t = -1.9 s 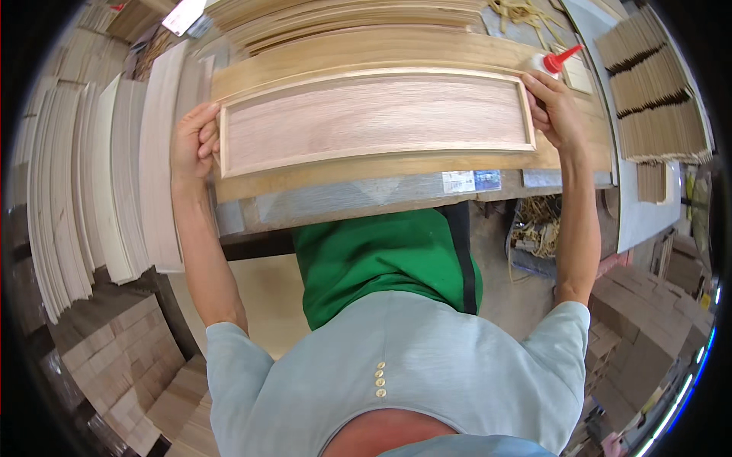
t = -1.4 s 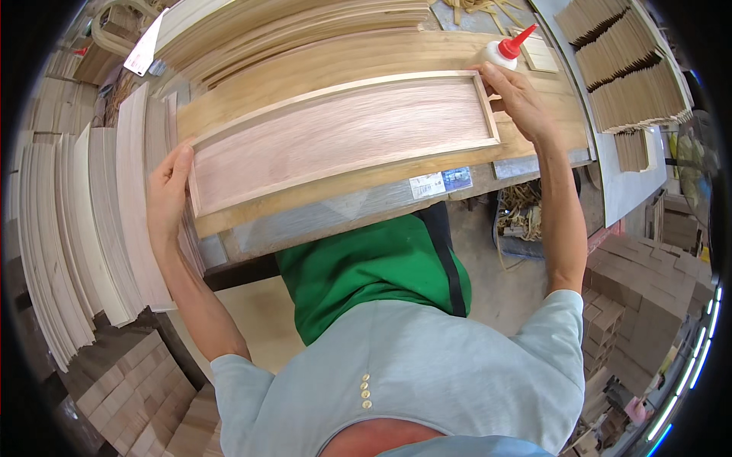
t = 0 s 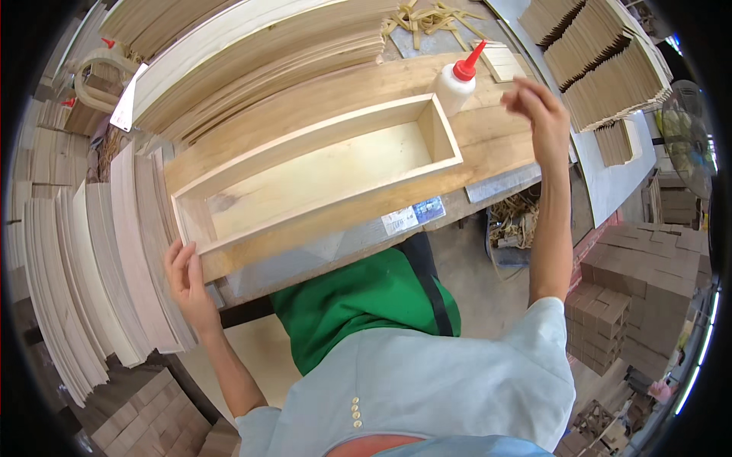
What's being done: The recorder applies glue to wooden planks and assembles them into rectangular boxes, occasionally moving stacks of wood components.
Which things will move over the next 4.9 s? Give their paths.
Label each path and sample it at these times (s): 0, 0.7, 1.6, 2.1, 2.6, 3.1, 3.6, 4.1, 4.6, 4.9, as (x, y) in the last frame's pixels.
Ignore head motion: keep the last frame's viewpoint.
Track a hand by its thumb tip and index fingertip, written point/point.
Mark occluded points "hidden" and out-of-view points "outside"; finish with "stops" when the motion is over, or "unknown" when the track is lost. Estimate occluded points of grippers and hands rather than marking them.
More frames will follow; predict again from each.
long wooden box: (320, 174) (316, 172) (316, 172) (316, 172) (316, 172) (304, 175) (307, 169) (308, 170) (313, 174) (314, 177)
tan rubber band: hidden (469, 2) (322, 238) (302, 259) (298, 215) (280, 151) hidden hidden hidden hidden
left hand: (192, 260)/(184, 244) (176, 297)/(166, 281) (290, 253)/(284, 239) (289, 287)/(272, 280) (186, 267)/(176, 240) (175, 213)/(179, 191) (171, 187)/(179, 188) (173, 195)/(176, 184) (181, 191)/(178, 186) (178, 195)/(176, 193)
right hand: (510, 99)/(498, 85) outside (316, 265)/(305, 248) (335, 282)/(335, 268) (467, 163)/(458, 148) (456, 109)/(445, 91) (448, 90)/(436, 92) (459, 101)/(444, 97) (452, 104)/(440, 99) (443, 100)/(432, 100)

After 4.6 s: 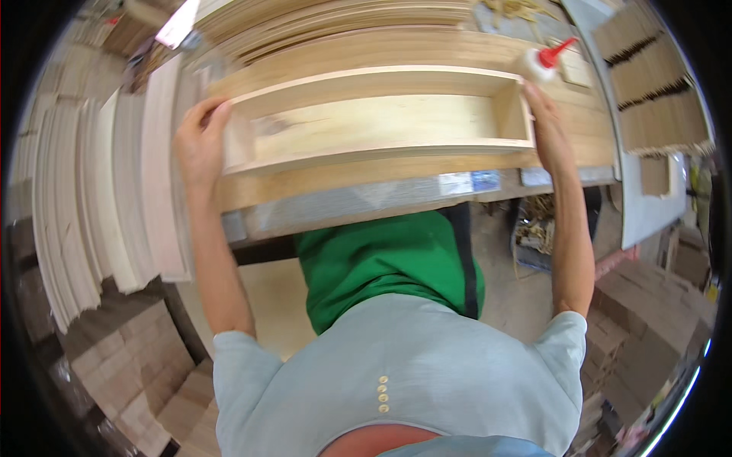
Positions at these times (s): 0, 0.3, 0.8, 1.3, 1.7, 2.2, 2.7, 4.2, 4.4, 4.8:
long wooden box: (377, 117) (378, 120) (363, 116) (358, 119) (368, 127) (382, 125) (388, 132) (279, 49) (84, 317) outside
left hand: (229, 104)/(225, 100) (223, 109)/(221, 108) (229, 99)/(232, 103) (264, 174)/(243, 93) (270, 198)/(256, 100) (277, 183)/(278, 94) (229, 165)/(220, 132) (359, 285)/(273, 254) (190, 369)/(135, 389) outside
right hand: (530, 86)/(516, 80) (525, 80)/(510, 78) (530, 79)/(522, 80) (519, 151)/(494, 64) (518, 163)/(496, 72) (514, 153)/(490, 73) (551, 118)/(538, 102) (425, 60)/(410, 43) (158, 263)/(132, 235) (200, 445)/(157, 448)

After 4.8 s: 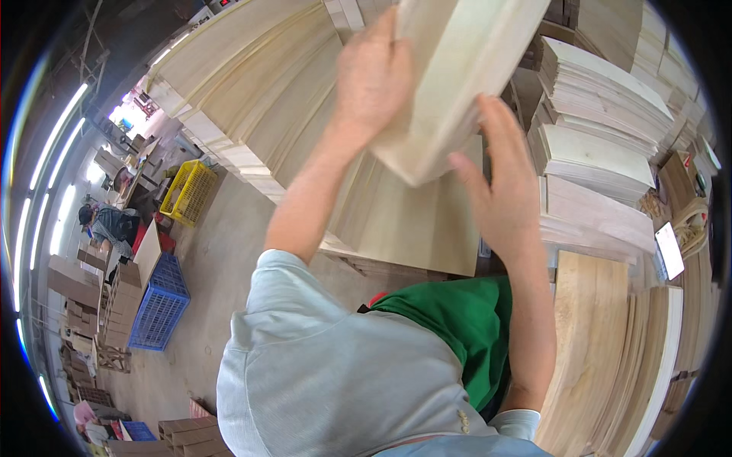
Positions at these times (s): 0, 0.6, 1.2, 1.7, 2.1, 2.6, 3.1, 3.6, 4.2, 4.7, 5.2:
long wooden box: (457, 69) (391, 195) (386, 214) (386, 214) (386, 214) (386, 214) (386, 214) (386, 214) (386, 214) hidden hidden
left hand: (412, 42)/(405, 14) (367, 198)/(365, 185) (357, 272)/(342, 256) (344, 250)/(319, 236) (326, 231)/(298, 208) (282, 180)/(246, 164) (246, 128)/(195, 138) (242, 123)/(192, 131) (397, 218)/(379, 190) (373, 210)/(367, 206) (505, 296)/(516, 302)
right hand: (468, 155)/(493, 102) (464, 273)/(466, 255) (457, 286)/(457, 274) (458, 289)/(458, 276) (460, 287)/(459, 273) (462, 287)/(461, 274) (461, 287)/(462, 275) (458, 287)/(458, 274) (463, 297)/(463, 285) (475, 320)/(478, 312) outside

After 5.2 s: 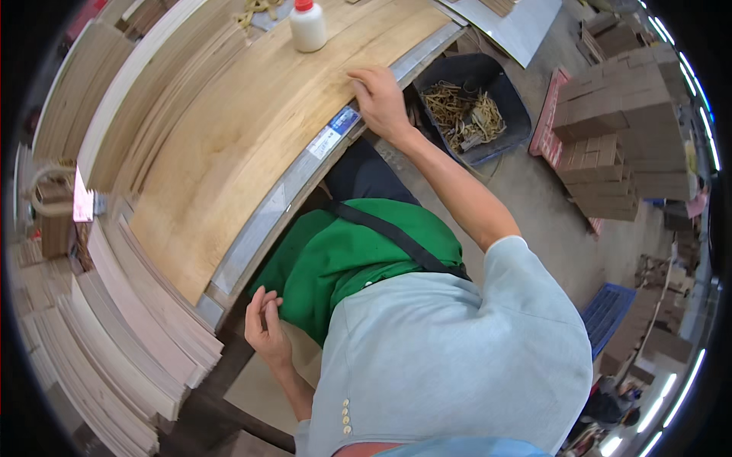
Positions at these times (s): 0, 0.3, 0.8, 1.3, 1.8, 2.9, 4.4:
pneumatic nail gun: (471, 134) (471, 134) (471, 134) (471, 134) (471, 134) (465, 133) (558, 110)
left hand: (269, 304)/(260, 290) (273, 239)/(270, 224) (292, 182)/(291, 162) (303, 188)/(300, 164) (305, 177)/(305, 152) (382, 91)/(386, 47) (374, 107)/(381, 68)
right hand: (354, 87)/(352, 79) (345, 96)/(343, 90) (341, 93)/(339, 87) (343, 94)/(341, 91) (336, 98)/(337, 90) (448, 135)/(452, 132) (557, 110)/(556, 108)

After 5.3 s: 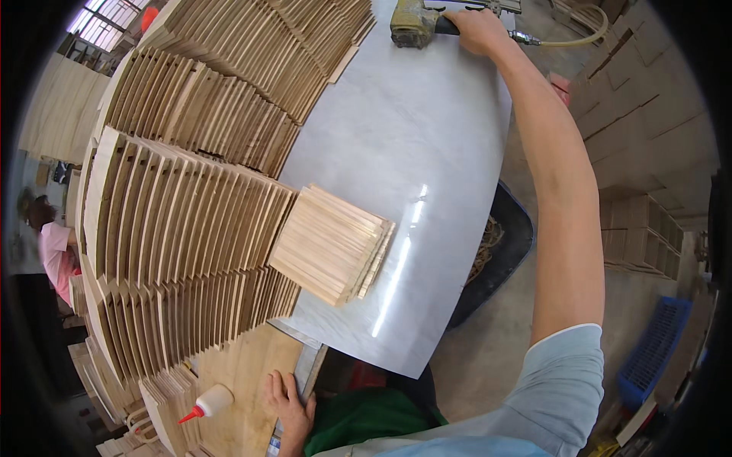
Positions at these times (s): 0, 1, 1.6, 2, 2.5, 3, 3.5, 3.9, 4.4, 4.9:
bunch of tan rubber bands: (491, 234) (491, 234) (491, 234) (464, 251) (464, 242) (460, 263) (462, 262) (518, 275) (571, 235) hidden
left hand: (312, 398)/(288, 377) (296, 395)/(267, 372) (280, 392)/(250, 375) (297, 393)/(272, 379) (272, 400)/(246, 385) (291, 390)/(265, 374) (298, 387)/(275, 372) (360, 417)/(351, 402) (352, 446)/(349, 435) outside
right hand: (466, 29)/(448, 14) (555, 197)/(563, 185) (446, 269)/(465, 259) (435, 270)/(455, 249) (448, 265)/(452, 258) (458, 272)/(462, 259) (463, 267)/(466, 259) (528, 272)/(531, 258) (660, 179)/(650, 155) (62, 347)/(59, 336)

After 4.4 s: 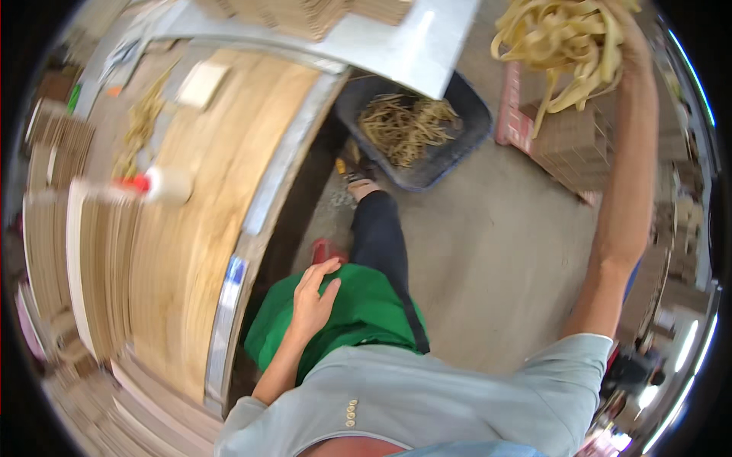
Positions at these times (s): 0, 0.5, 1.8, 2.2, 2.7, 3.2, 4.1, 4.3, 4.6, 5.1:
bunch of tan rubber bands: (560, 40) hidden (144, 175) stops
bundle of pale wooden planks: (78, 268) (78, 268) (78, 268) (78, 268) (78, 268) (97, 260) (178, 297) (190, 305) stops
left hand: (343, 279)/(342, 256) (285, 344)/(276, 332) (280, 352)/(275, 342) outside outside (107, 316)/(105, 319) (185, 343)/(179, 342) (209, 352)/(199, 350) (217, 356)/(198, 350) (220, 351)/(181, 340)

